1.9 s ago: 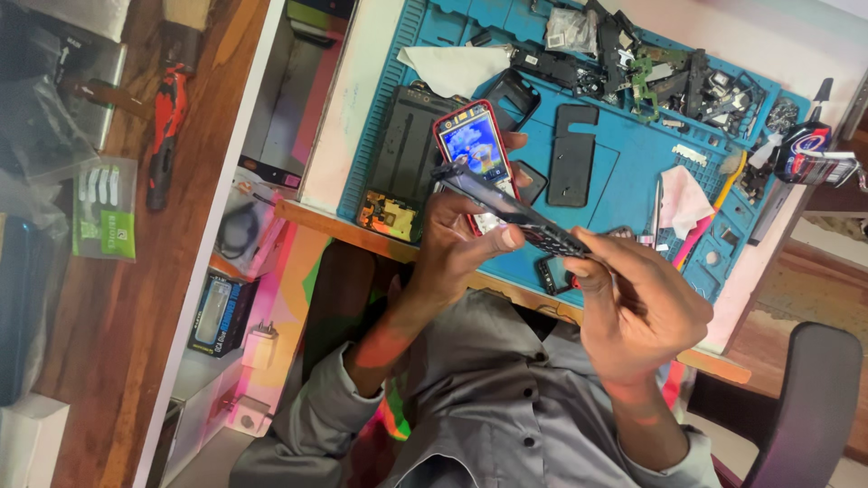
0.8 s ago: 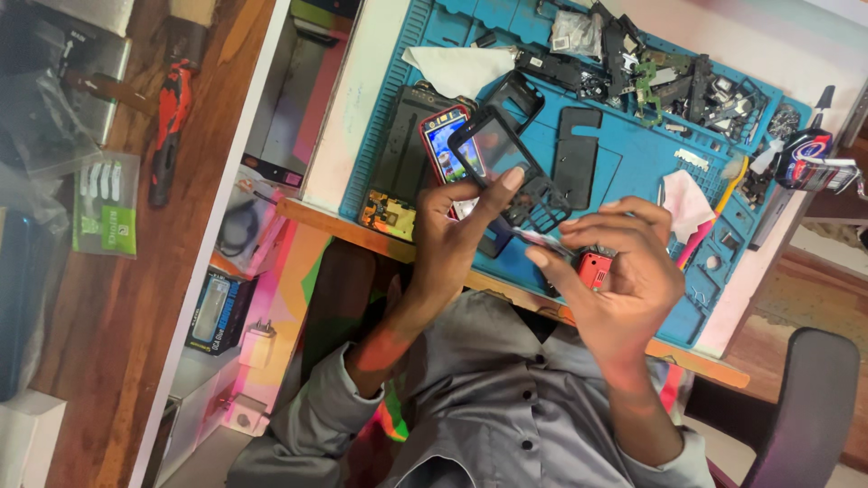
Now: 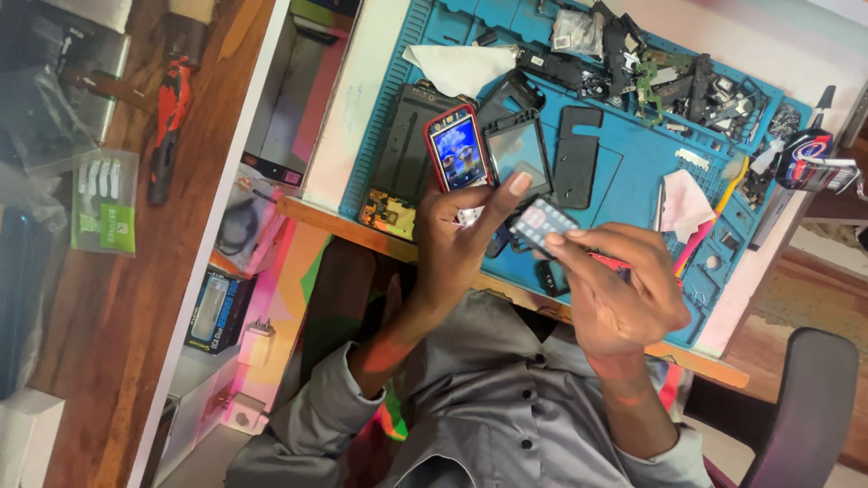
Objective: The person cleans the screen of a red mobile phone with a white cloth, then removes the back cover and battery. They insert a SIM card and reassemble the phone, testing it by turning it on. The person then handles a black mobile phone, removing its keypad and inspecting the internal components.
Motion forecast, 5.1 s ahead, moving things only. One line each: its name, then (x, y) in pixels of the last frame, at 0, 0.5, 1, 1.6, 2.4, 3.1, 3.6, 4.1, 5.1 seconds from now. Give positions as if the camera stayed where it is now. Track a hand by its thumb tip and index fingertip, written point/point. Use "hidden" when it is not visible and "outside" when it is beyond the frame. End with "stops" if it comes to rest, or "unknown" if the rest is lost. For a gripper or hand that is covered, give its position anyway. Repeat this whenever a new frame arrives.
red phone with lit screen: (465, 168) (460, 167) (457, 164) (461, 166) (465, 166) (474, 166) (470, 160) (476, 202) (499, 188)
black phone front housing: (523, 176) (519, 177) (512, 172) (515, 171) (523, 174) (534, 173) (498, 184) (549, 276) (543, 269)
black keypad with white backing: (545, 226) (536, 223) (526, 216) (536, 214) (530, 224) (542, 224) (609, 204) (599, 226) (607, 205)
left hand: (522, 187)/(514, 206) (518, 183)/(494, 221) (509, 179)/(504, 204) (510, 180)/(511, 202) (513, 179)/(513, 204) (514, 186)/(518, 205) (524, 195)/(522, 188) (552, 253)/(557, 243) (564, 252)/(560, 177)
right hand: (552, 246)/(557, 236) (534, 248)/(538, 240) (520, 245)/(522, 236) (544, 233)/(560, 193) (545, 241)/(543, 196) (536, 245)/(560, 198) (601, 223)/(649, 176) (604, 246)/(616, 239) (601, 225)/(619, 201)

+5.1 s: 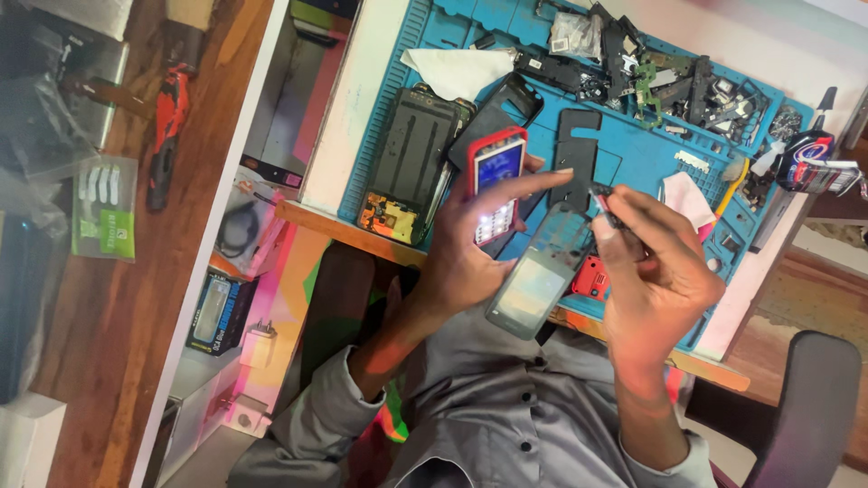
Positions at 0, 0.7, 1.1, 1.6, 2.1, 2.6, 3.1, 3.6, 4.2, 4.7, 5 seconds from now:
red phone with lit screen: (496, 190) (514, 192) (524, 198) (527, 199) (516, 194) (514, 204) (524, 209) (519, 214) stops
black phone front housing: (541, 271) (528, 227) (533, 232) (538, 230) (527, 219) (530, 203) (553, 219) (673, 177) (598, 197) (598, 204) (587, 202)
black keypad with white backing: (606, 206) (625, 221) (580, 225) (582, 224) (570, 212) (573, 210) (603, 223) (686, 213) (613, 233) (596, 239) (588, 239)
left hand: (562, 254)/(557, 179) (568, 274)/(561, 182) (561, 271)/(567, 190) (563, 277)/(569, 196) (551, 256)/(560, 193) (550, 240)/(562, 179) (570, 245)/(567, 203) (522, 228)/(531, 140) (532, 231)/(521, 146) (548, 227)/(529, 159) (563, 230)/(559, 202)
right hand: (600, 227)/(618, 203) (607, 233)/(625, 212) (582, 235)/(585, 223) (587, 228)/(591, 215) (583, 234)/(569, 207) (595, 233)/(596, 200) (593, 230)/(595, 203) (707, 203)/(707, 191) (632, 218)/(623, 187) (622, 230)/(611, 210) (613, 231)/(606, 206)

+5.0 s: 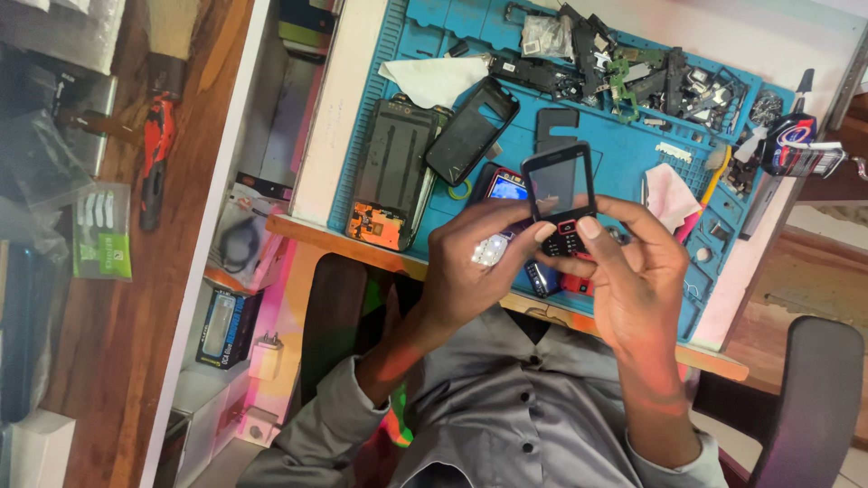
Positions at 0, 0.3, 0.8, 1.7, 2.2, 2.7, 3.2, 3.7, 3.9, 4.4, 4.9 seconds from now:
black phone front housing: (563, 199) (561, 204) (557, 198) (523, 173) (521, 185) (520, 187) (510, 208) (507, 217) (514, 223) (521, 234) (519, 240)
black keypad with white backing: (567, 236) (560, 235) (560, 237) (550, 208) (553, 204) (554, 208) (550, 224) (550, 227) (560, 226) stops
left hand: (541, 228)/(535, 200) (540, 228)/(531, 206) (539, 230)/(538, 203) (521, 215)/(524, 209) (520, 216)/(521, 212) (519, 222)/(519, 212) (530, 235)/(515, 213) (532, 234)/(533, 216) (535, 238)/(535, 217) (539, 246)/(522, 226) (537, 247)/(527, 224)
right hand: (592, 226)/(584, 202) (584, 226)/(586, 196) (583, 224)/(586, 200) (583, 221)/(577, 193) (557, 236)/(570, 183) (549, 232)/(565, 177) (561, 237)/(571, 201) (570, 236)/(571, 216) (564, 235)/(572, 216) (558, 239)/(569, 223) (549, 236)/(568, 220)

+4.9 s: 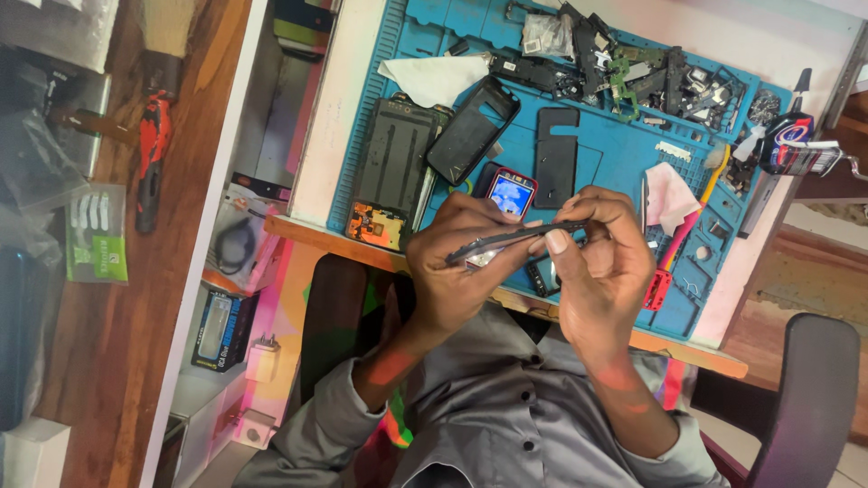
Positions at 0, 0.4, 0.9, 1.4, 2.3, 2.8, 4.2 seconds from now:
black phone front housing: (518, 239) (515, 235) (530, 214) (537, 226) (521, 232) stops
left hand: (536, 246)/(526, 223) (536, 238)/(520, 218) (540, 242)/(533, 210) (533, 234)/(511, 166) (523, 234)/(511, 214) (521, 236)/(508, 216) (523, 234)/(514, 221)
right hand: (549, 235)/(567, 219) (554, 233)/(562, 212) (564, 215)/(573, 197) (572, 230)/(581, 208) (560, 233)/(559, 210) (553, 231)/(558, 212) (551, 233)/(555, 206)

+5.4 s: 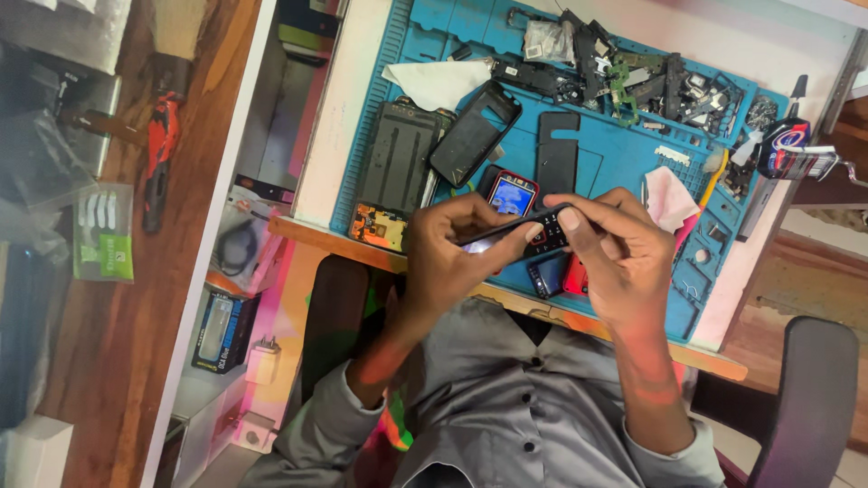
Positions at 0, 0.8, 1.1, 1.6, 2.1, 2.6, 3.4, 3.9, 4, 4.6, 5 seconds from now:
black phone front housing: (515, 240) (533, 250) (535, 246) (537, 240) (537, 249) (536, 245) (525, 243) (514, 215) (511, 216) (457, 191) (468, 197)
black keypad with white backing: (548, 232) (549, 220) (547, 216) (546, 212) (553, 223) (553, 217) (543, 213) (551, 200) (548, 202) (495, 196) (504, 205)
red phone back housing: (582, 278) (582, 278) (582, 278) (582, 278) (582, 278) (582, 278) (582, 278) (582, 278) (582, 278) (615, 276) (642, 245)
left hand: (532, 228)/(511, 232) (529, 228)/(520, 225) (528, 224)/(533, 190) (526, 222)/(534, 185) (534, 228)/(543, 191) (532, 227)/(542, 188) (521, 213)/(530, 184) (531, 248)/(536, 163) (537, 251)/(535, 156) (481, 191)/(482, 147) (490, 197)/(490, 159)
right hand: (565, 217)/(558, 195) (579, 222)/(577, 200) (578, 220)/(576, 191) (566, 233)/(577, 184) (579, 218)/(578, 194) (587, 214)/(577, 192) (566, 217)/(558, 198) (573, 212)/(562, 202) (569, 212)/(560, 204) (573, 291)/(586, 228) (620, 264)/(641, 211)

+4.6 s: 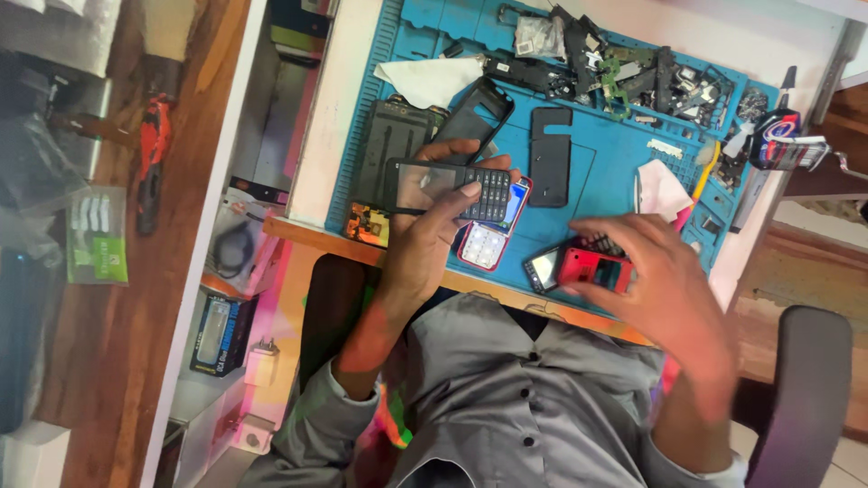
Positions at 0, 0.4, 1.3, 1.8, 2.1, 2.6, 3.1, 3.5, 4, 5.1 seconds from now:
black phone front housing: (449, 191) (460, 197) (491, 209) (496, 210) (501, 213) (477, 201) (496, 235) (487, 230) (477, 220) (474, 217)
black keypad with white backing: (487, 195) (496, 204) (523, 229) (526, 253) (523, 245) (539, 227) (534, 221) (537, 225) (518, 224) (530, 223)
red phone back housing: (608, 272) (634, 241) (654, 196) stops
left hand: (472, 190)/(472, 147) (482, 196)/(481, 159) (513, 219)/(525, 184) (524, 225)/(522, 196) (537, 235)/(506, 223) (500, 218)/(498, 204) (541, 235)/(517, 209) (530, 235)/(515, 217) (518, 240)/(506, 230) (524, 228)/(519, 222)
right hand: (567, 289)/(578, 226) (613, 261)/(632, 207) (571, 252)/(583, 200) (535, 263)/(528, 216) (523, 268)/(519, 225) (548, 242)/(535, 213) (551, 237)/(554, 211) (554, 242)/(552, 217) (553, 244)/(540, 225) (541, 241)/(548, 220)

